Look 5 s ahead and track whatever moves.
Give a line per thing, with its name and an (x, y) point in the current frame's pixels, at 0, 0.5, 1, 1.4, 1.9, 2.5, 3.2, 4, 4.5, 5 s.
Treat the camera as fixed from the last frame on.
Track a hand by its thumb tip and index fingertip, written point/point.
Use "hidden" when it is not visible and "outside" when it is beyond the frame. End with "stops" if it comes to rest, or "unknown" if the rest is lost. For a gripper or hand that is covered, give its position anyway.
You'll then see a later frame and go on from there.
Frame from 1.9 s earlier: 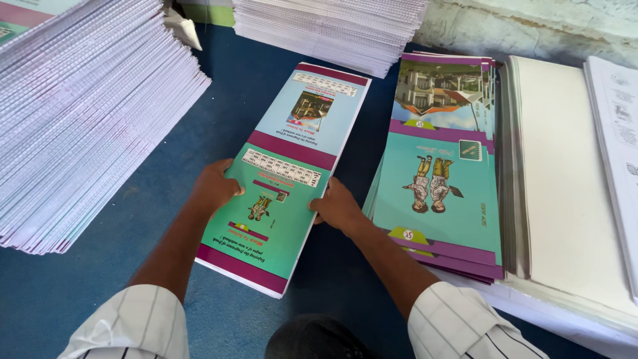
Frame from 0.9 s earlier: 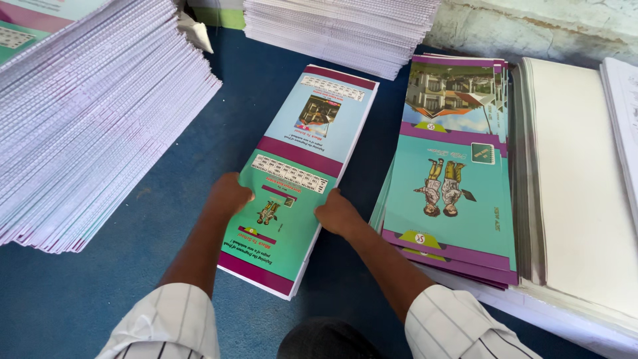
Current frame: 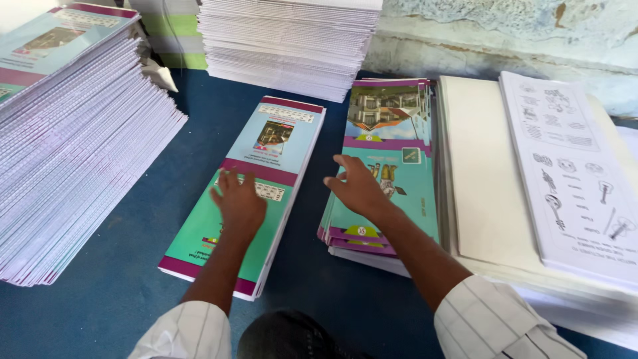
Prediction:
folded green, blue and purple notebook cover: (384, 155) (384, 155) (384, 155) (384, 155) (386, 157) (384, 160) (385, 163) (416, 167) (401, 162) (402, 165)
left hand: (254, 200)/(249, 175) (328, 214)/(330, 202) (331, 221)/(332, 211) (332, 218)/(333, 211) (328, 223)/(332, 215) (340, 217)/(338, 199) (339, 221)/(333, 224) (364, 218)/(361, 217) (356, 207)/(362, 209) (383, 227)/(383, 228)
right hand: (327, 180)/(336, 155) (380, 224)/(389, 207) (374, 240)/(393, 205) (368, 249)/(391, 208) (370, 248)/(392, 209) (370, 241)/(385, 223) (426, 201)/(416, 217) (476, 213)/(463, 221) (462, 228)/(457, 235) (480, 233)/(454, 254)

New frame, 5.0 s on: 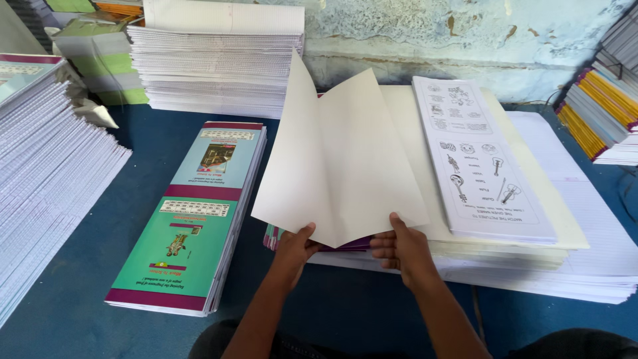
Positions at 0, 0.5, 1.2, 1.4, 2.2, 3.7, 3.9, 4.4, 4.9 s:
white inner pages with printed instrument drawings: (475, 153) (475, 153) (475, 150) (475, 151) (451, 164) (448, 164) (447, 164) (442, 159) (390, 156)
left hand: (312, 223)/(317, 225) (315, 222)/(327, 228) (316, 221)/(323, 224) (318, 220)/(325, 224) (324, 226)/(333, 230) (319, 223)/(327, 224) stops
right hand: (393, 215)/(378, 237) (407, 214)/(413, 241) (447, 209)/(460, 199) (453, 204)/(461, 206) (414, 221)/(424, 220) (474, 195)/(502, 190) (479, 185)/(487, 187) (475, 176)/(482, 167) (423, 165)/(424, 154)

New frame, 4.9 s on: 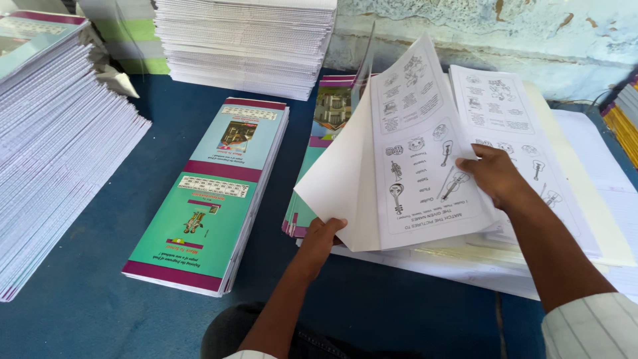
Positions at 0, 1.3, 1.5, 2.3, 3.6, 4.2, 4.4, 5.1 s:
folded green, blue and purple notebook cover: (354, 165) (359, 141) (392, 150) (393, 156) (396, 156) (407, 162) (397, 162) (425, 171)
white inner pages with printed instrument drawings: (421, 150) (400, 159) (432, 235) hidden hidden hidden hidden hidden
left hand: (344, 220)/(348, 219) (360, 229)/(361, 219) (358, 248)/(367, 215) (351, 248)/(370, 222) (348, 220)/(346, 203) (352, 181)/(359, 173) (355, 167)/(353, 159) (376, 209)/(379, 196)
right hand: (457, 162)/(459, 151) (424, 165)/(423, 161) (427, 165)/(425, 161) (420, 168)/(420, 165) (415, 171)/(408, 153) (449, 213)/(444, 187) (447, 219)/(440, 195) (457, 208)/(456, 191)

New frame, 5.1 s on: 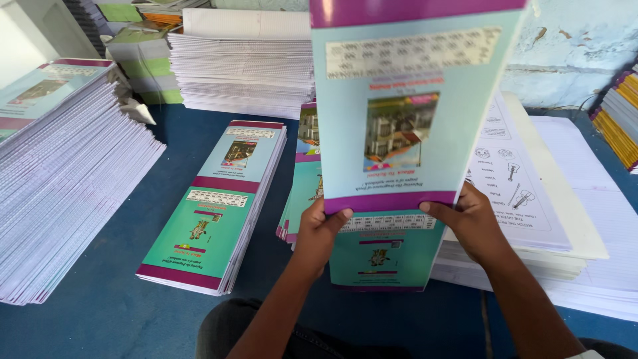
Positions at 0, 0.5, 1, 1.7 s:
left hand: (351, 209)/(354, 198) (355, 229)/(355, 215) (363, 232)/(365, 223) (361, 239)/(361, 227)

